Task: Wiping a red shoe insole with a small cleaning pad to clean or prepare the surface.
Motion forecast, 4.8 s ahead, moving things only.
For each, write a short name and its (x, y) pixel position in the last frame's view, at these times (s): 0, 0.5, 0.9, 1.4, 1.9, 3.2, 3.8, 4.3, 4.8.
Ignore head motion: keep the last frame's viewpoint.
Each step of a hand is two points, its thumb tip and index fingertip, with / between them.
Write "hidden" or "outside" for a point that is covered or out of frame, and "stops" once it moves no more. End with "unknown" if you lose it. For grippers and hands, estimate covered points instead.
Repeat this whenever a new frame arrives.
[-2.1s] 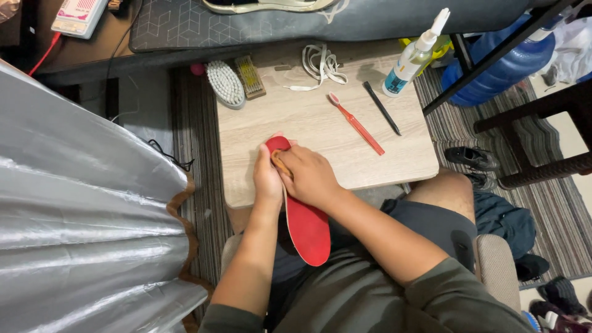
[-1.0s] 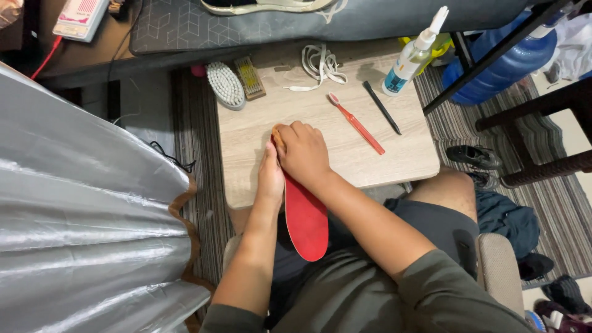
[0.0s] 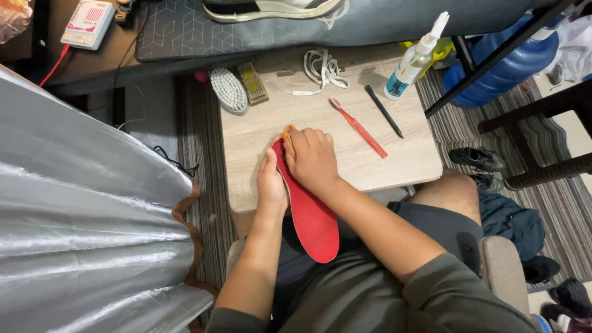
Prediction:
small orange cleaning cloth: (289, 140) (279, 155) (282, 135) (287, 172) (277, 139) (282, 131) (270, 153) (286, 182) (273, 149)
left hand: (267, 150)/(276, 137) (264, 148)/(283, 138) (269, 148)/(284, 139) (259, 151)/(281, 140) (268, 145)/(282, 136) (278, 147)/(284, 137) (257, 151)/(280, 137) (242, 159)/(274, 135) (266, 149)/(281, 136)
right hand: (286, 145)/(291, 134) (277, 160)/(278, 151) (280, 141)/(283, 130) (285, 177)/(287, 169) (275, 140)/(277, 134) (282, 133)/(281, 125) (269, 164)/(261, 149) (279, 191)/(276, 183) (273, 151)/(270, 142)

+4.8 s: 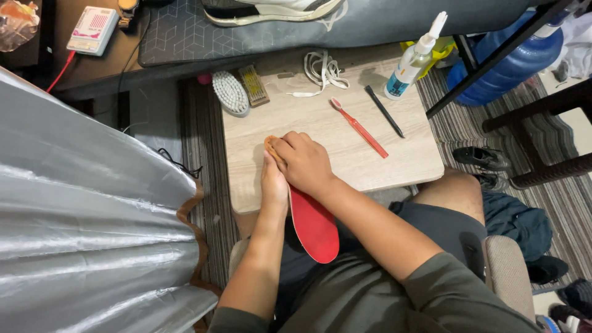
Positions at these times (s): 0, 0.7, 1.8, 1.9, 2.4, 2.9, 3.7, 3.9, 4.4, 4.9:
small orange cleaning cloth: (274, 150) (290, 160) (284, 146) (290, 148) (284, 152) (282, 160) (284, 151) (284, 166) (290, 178) (285, 174)
left hand: (267, 150)/(282, 137) (272, 150)/(280, 139) (278, 149)/(278, 135) (274, 152)/(277, 138) (275, 152)/(278, 138) (266, 152)/(278, 137) (270, 153)/(284, 140) (261, 155)/(281, 137) stops
right hand: (274, 153)/(271, 144) (292, 169)/(292, 155) (286, 154)/(289, 146) (292, 155)/(293, 146) (286, 156)/(281, 144) (283, 168)/(275, 152) (286, 157)/(279, 145) (284, 173)/(274, 160) (292, 190)/(283, 176) (283, 181)/(276, 171)

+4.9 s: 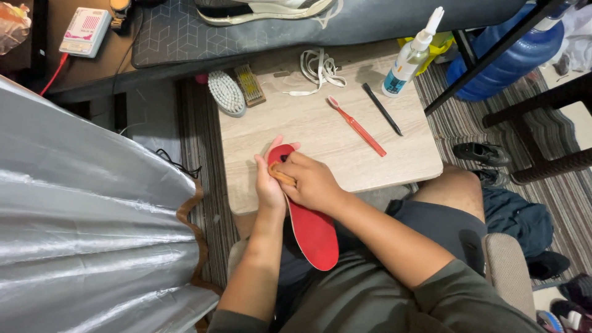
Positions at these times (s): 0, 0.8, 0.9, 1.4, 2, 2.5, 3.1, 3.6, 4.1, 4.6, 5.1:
small orange cleaning cloth: (282, 175) (284, 179) (287, 187) (273, 154) (298, 136) (285, 149) (282, 151) (286, 154) (273, 169) (269, 168) (276, 146)
left hand: (253, 156)/(277, 138) (247, 157)/(274, 139) (243, 159)/(276, 141) (262, 154)/(275, 140) (281, 154)/(279, 141) (280, 152)/(279, 141) (269, 152)/(272, 142) (265, 153)/(272, 140) (245, 157)/(275, 138) (245, 155)/(279, 141) (271, 147)/(276, 141)
right hand: (280, 182)/(272, 172) (281, 185)/(274, 176) (281, 191)/(274, 186) (274, 157)/(272, 146) (296, 141)/(298, 131) (290, 161)/(286, 145) (287, 160)/(283, 148) (288, 160)/(287, 147) (271, 174)/(267, 165) (271, 173)/(267, 163) (278, 159)/(278, 147)

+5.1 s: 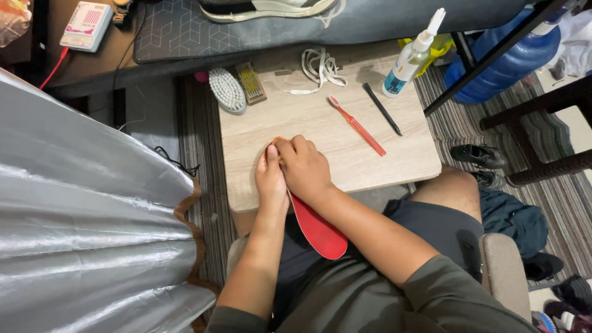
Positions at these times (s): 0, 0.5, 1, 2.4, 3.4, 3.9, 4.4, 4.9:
red shoe insole: (306, 206) (309, 204) (310, 203) (305, 200) (298, 192) (297, 190) (289, 177) (288, 178)
small orange cleaning cloth: (278, 143) (272, 153) (282, 146) (278, 155) (283, 172) (278, 160) (285, 187) (280, 183)
left hand: (272, 144)/(277, 139) (262, 145)/(282, 138) (281, 148)/(280, 140) (258, 151)/(270, 133) (255, 155)/(274, 141) (258, 153)/(287, 144) (243, 159)/(282, 144) (231, 162)/(279, 143)
right hand: (279, 156)/(279, 144) (273, 155)/(270, 149) (287, 156)/(282, 141) (291, 165)/(279, 149) (293, 182)/(280, 165) (279, 171)/(273, 154) (283, 195)/(281, 183) (281, 191)/(276, 180)

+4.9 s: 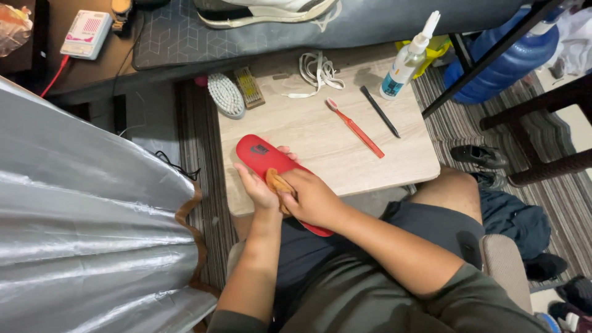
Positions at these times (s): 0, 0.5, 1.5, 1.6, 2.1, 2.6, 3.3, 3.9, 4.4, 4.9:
red shoe insole: (288, 180) (287, 180) (285, 182) (286, 181) (288, 186) (291, 183) (294, 175) (294, 174) (292, 177) (299, 174)
small orange cleaning cloth: (279, 186) (321, 176) (315, 180) (332, 162) (270, 169) (286, 171) (312, 138) (309, 146) (285, 167) (314, 143)
left hand: (231, 166)/(278, 146) (244, 162)/(277, 145) (234, 162)/(267, 141) (235, 161)/(268, 139) (248, 159)/(282, 141) (253, 151)/(284, 139) (257, 150)/(284, 142) (256, 151)/(277, 141) (260, 149)/(280, 142) (285, 149)/(281, 143)
right hand: (280, 194)/(275, 183) (320, 190)/(315, 159) (325, 193)/(316, 181) (334, 171)/(336, 150) (279, 176)/(272, 174) (294, 176)/(286, 175) (323, 154)/(314, 144) (321, 159)/(310, 149) (293, 179)/(288, 160) (317, 155)/(319, 139)

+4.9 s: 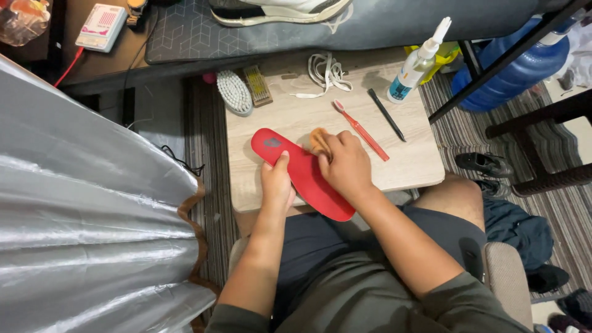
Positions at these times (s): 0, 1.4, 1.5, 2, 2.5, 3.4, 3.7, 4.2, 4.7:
small orange cleaning cloth: (319, 142) (312, 151) (300, 170) (306, 159) (335, 140) (303, 165) (317, 140) (306, 154) (305, 167)
left hand: (290, 148)/(287, 141) (274, 148)/(280, 143) stops
right hand: (322, 155)/(325, 139) (311, 157)/(309, 147) (304, 179)/(300, 162) (310, 167)/(304, 152) (323, 144)/(326, 135) (307, 175)/(309, 162) (315, 148)/(322, 141) (309, 164)/(312, 151) (310, 176)/(308, 166)

